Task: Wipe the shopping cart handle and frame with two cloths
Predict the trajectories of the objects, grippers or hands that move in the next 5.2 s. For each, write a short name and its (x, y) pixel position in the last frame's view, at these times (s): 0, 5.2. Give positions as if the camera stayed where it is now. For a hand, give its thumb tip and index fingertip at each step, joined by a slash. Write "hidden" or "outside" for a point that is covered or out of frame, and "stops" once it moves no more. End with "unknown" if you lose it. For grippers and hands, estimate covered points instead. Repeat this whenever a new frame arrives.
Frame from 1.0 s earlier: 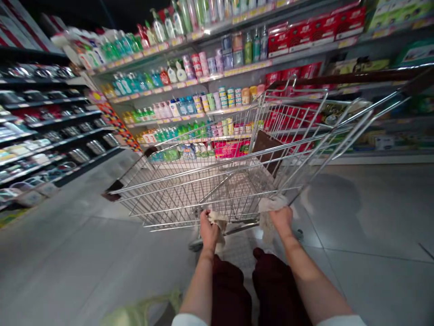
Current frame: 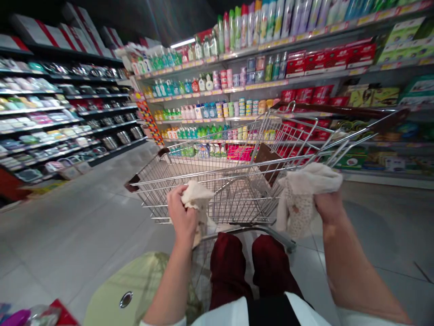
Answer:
cream spotted cloth: (197, 199) (170, 183)
light grey cloth: (305, 188) (284, 168)
left hand: (190, 204)/(188, 189) (196, 168)/(196, 174)
right hand: (308, 173)/(298, 177) (277, 160)/(278, 161)

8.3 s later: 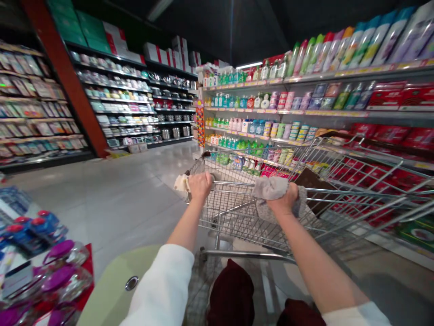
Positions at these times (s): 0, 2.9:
metal wire shopping cart: (261, 199) (270, 191)
cream spotted cloth: (183, 185) (220, 194)
light grey cloth: (273, 192) (237, 204)
left hand: (207, 173)/(207, 181) (213, 189)/(209, 201)
right hand: (265, 185)/(266, 187) (234, 202)/(234, 197)

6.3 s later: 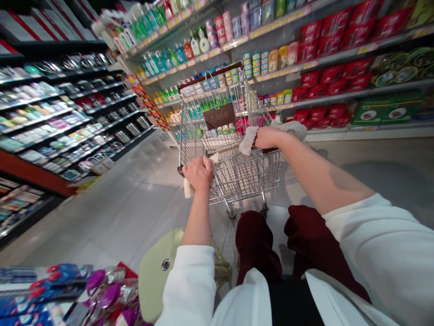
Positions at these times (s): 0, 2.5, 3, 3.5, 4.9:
metal wire shopping cart: (227, 145) (259, 160) (259, 152) (262, 155) (263, 164)
cream spotted cloth: (191, 183) (243, 176) (237, 197) (256, 183) (223, 179)
light grey cloth: hidden hidden (307, 170) (323, 165) (302, 169)
left hand: (203, 159)/(205, 166) (233, 165)/(237, 172) (266, 169)/(262, 175) (248, 170)/(248, 179) (216, 182)/(212, 176)

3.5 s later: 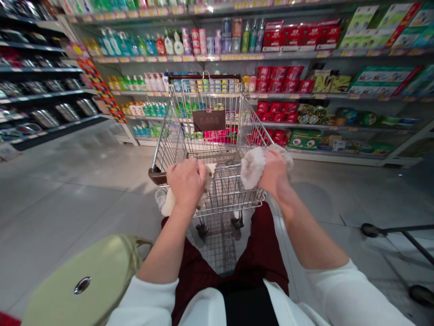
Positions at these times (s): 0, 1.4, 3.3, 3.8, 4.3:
cream spotted cloth: (205, 177) (171, 168) (183, 208) (193, 208) (199, 202)
light grey cloth: (258, 166) (243, 167) stops
left hand: (199, 163)/(199, 173) (162, 168)/(160, 165) (185, 205)/(175, 200) (193, 212)/(191, 204) (195, 202)/(194, 193)
right hand: (249, 171)/(246, 167) (235, 169)/(243, 172) stops

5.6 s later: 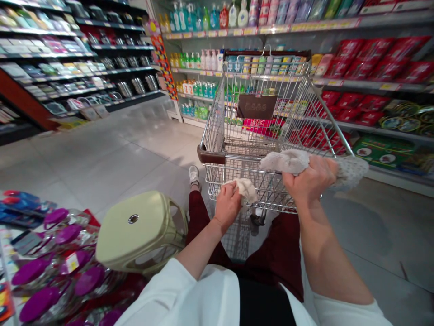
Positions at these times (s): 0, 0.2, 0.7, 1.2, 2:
cream spotted cloth: (245, 189) (245, 187) (253, 191) (261, 192) (261, 200)
left hand: (237, 194)/(242, 190) (238, 193)/(244, 186) (249, 198)/(252, 194) (260, 199)/(262, 193) (254, 200)/(260, 198)

